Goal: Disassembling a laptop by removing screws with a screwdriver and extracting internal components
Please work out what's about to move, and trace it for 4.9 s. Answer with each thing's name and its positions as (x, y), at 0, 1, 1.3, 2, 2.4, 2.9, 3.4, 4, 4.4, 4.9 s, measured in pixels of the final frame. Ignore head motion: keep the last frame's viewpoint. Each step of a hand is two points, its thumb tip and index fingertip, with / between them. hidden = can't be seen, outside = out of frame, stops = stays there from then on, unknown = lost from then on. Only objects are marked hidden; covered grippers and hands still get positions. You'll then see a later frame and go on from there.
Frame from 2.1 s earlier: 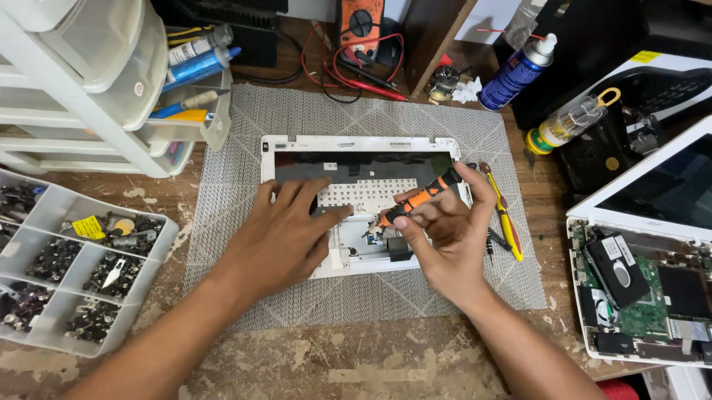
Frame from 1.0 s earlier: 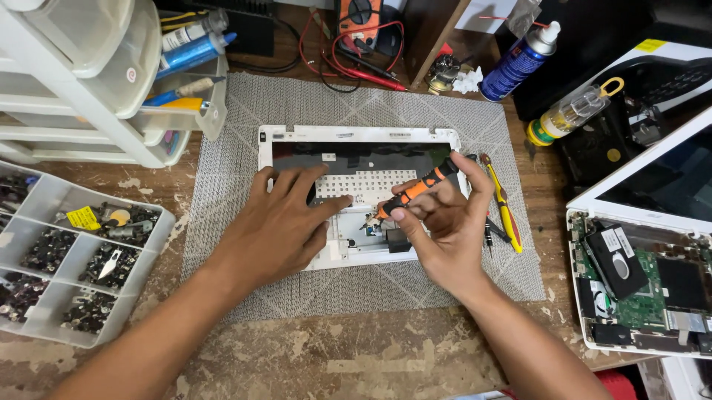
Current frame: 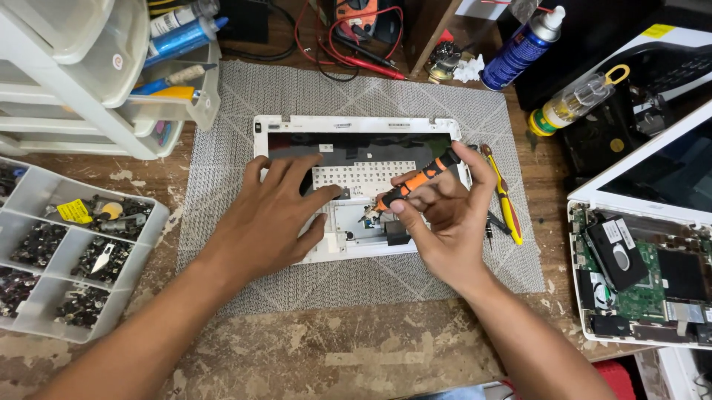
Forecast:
left hand: (320, 217)/(329, 196) (319, 216)/(329, 191) (320, 216)/(332, 196) (321, 217)/(330, 200) (319, 216)/(329, 197) (322, 216)/(314, 188) (320, 216)/(316, 190) (322, 216)/(307, 186) (321, 217)/(312, 187) (328, 225)/(330, 194)
right hand: (406, 206)/(463, 152) (406, 205)/(463, 152) (407, 205)/(462, 152) (406, 206)/(463, 152) (406, 207)/(462, 152) (406, 207)/(462, 153) (407, 207)/(462, 153) (406, 208)/(461, 153) (402, 209)/(455, 154) (398, 213)/(448, 157)

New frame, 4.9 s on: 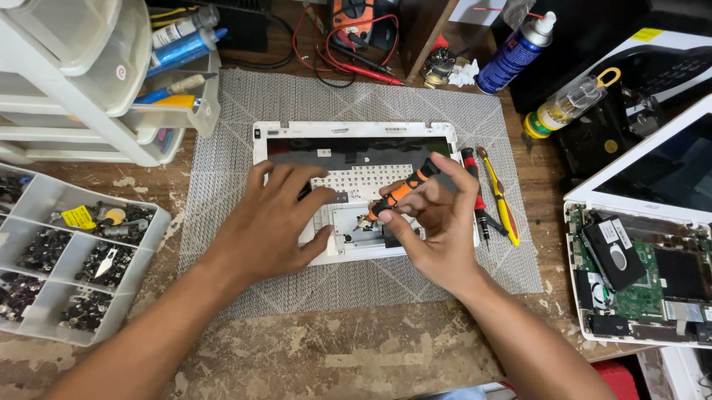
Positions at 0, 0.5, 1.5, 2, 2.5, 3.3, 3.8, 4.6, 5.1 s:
orange and black screwdriver: (402, 191) (400, 192) (391, 198) (373, 215) (370, 220) (364, 224) (363, 221) (357, 230) (360, 223)
left hand: (327, 228)/(329, 198) (333, 252)/(336, 214) (341, 268)/(338, 223) (340, 269)/(336, 224) (343, 271)/(334, 225) (343, 269)/(335, 225) (343, 270)/(335, 226) (331, 251)/(333, 227) (334, 239)/(335, 227)
right hand: (395, 216)/(443, 160) (394, 215)/(441, 160) (387, 219)/(426, 164) (371, 235)/(399, 186) (372, 236)/(394, 195) (356, 243)/(383, 209) (353, 243)/(374, 207) (356, 247)/(364, 216) (357, 245)/(370, 209)

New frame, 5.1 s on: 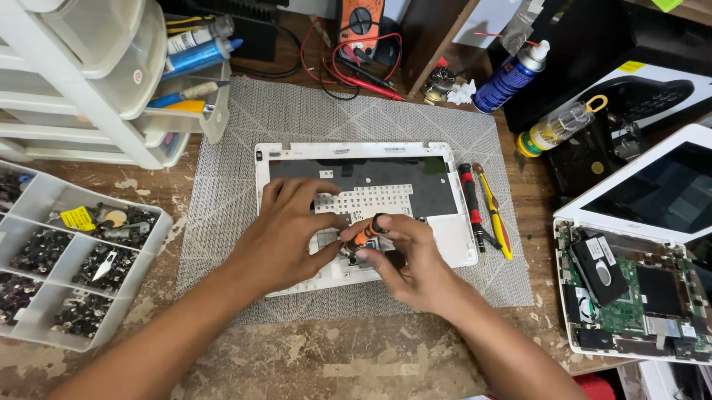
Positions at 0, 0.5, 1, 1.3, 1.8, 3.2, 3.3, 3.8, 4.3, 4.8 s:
right hand: (360, 255)/(376, 220) (362, 253)/(383, 216) (360, 256)/(390, 213) (365, 250)/(387, 213) (364, 252)/(388, 210) (361, 253)/(388, 206) (366, 251)/(394, 209) (361, 252)/(385, 209) stops

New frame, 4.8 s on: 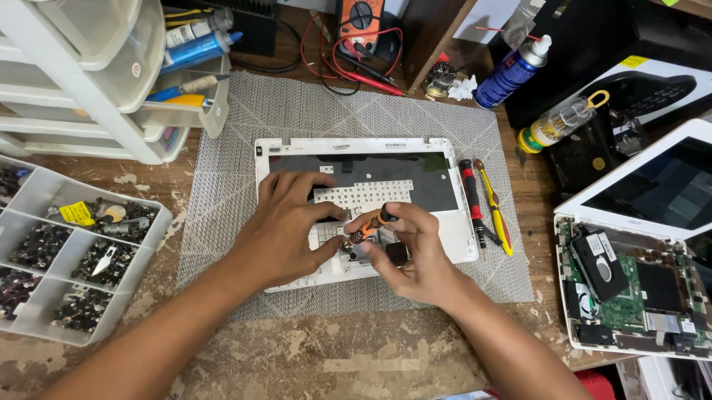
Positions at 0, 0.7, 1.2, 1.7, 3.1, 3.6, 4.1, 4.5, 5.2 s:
orange and black screwdriver: (372, 226) (371, 223) (372, 223) (372, 223) (373, 220) (373, 219) (370, 228) (371, 224) (404, 191)
right hand: (362, 250)/(384, 208) (366, 244)/(389, 204) (367, 246)/(391, 206) (364, 248)/(391, 202) (370, 242)/(396, 200) (369, 243)/(394, 201) (360, 246)/(383, 200) (363, 245)/(387, 198) (396, 214)/(447, 159)

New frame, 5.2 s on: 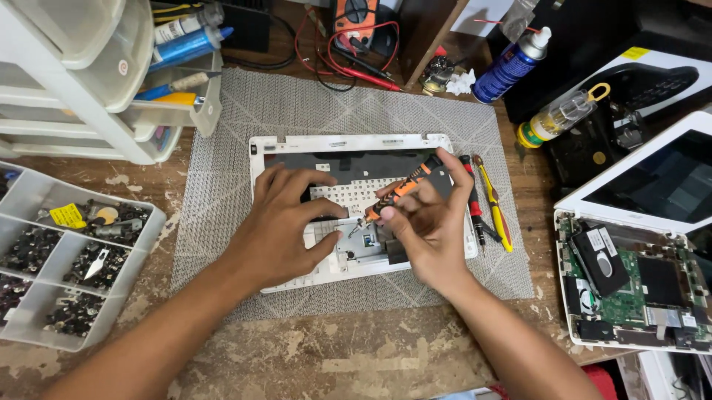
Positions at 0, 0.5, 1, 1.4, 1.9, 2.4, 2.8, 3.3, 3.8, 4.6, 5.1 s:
orange and black screwdriver: (402, 189) (403, 189) (402, 190) (403, 190) (405, 189) (406, 189) (406, 189) (405, 192) (402, 194) (397, 200) (385, 206)
left hand: (334, 236)/(338, 220) (350, 244)/(341, 237) (349, 240)/(341, 237) (347, 240)/(344, 239) (346, 239)/(343, 237) (345, 238)/(345, 237) (343, 229)/(344, 228) (307, 221)/(304, 216) (300, 223)/(298, 221) (307, 222)/(317, 209) (339, 251)/(334, 218)
right hand: (393, 212)/(445, 156) (391, 211)/(447, 151) (388, 212)/(446, 151) (389, 211)/(447, 151) (390, 212)/(447, 152) (390, 212)/(449, 152) (392, 212)/(449, 155) (385, 217)/(438, 162) (381, 219)/(434, 164) (377, 227)/(426, 173) (372, 226)/(415, 183)

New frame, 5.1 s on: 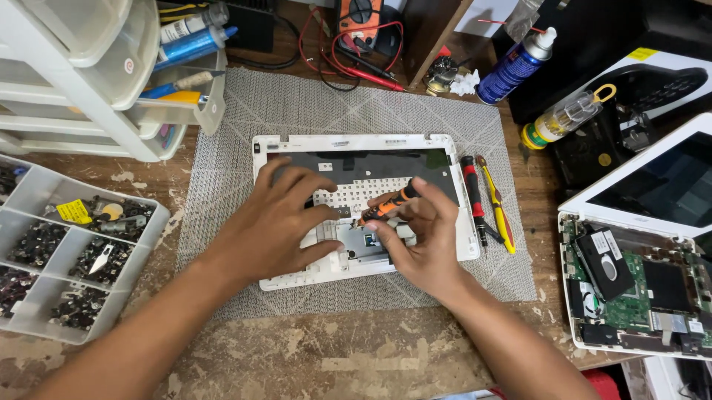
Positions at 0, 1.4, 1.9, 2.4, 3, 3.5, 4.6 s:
orange and black screwdriver: (387, 206) (355, 212) (355, 209) (358, 210) (358, 208) (354, 202) (358, 202)
right hand: (374, 226)/(416, 183) (355, 232)/(366, 199) (355, 229)/(370, 191) (349, 226)/(372, 192) (348, 227)/(369, 194) (357, 225)/(370, 184) (364, 223)/(377, 186)

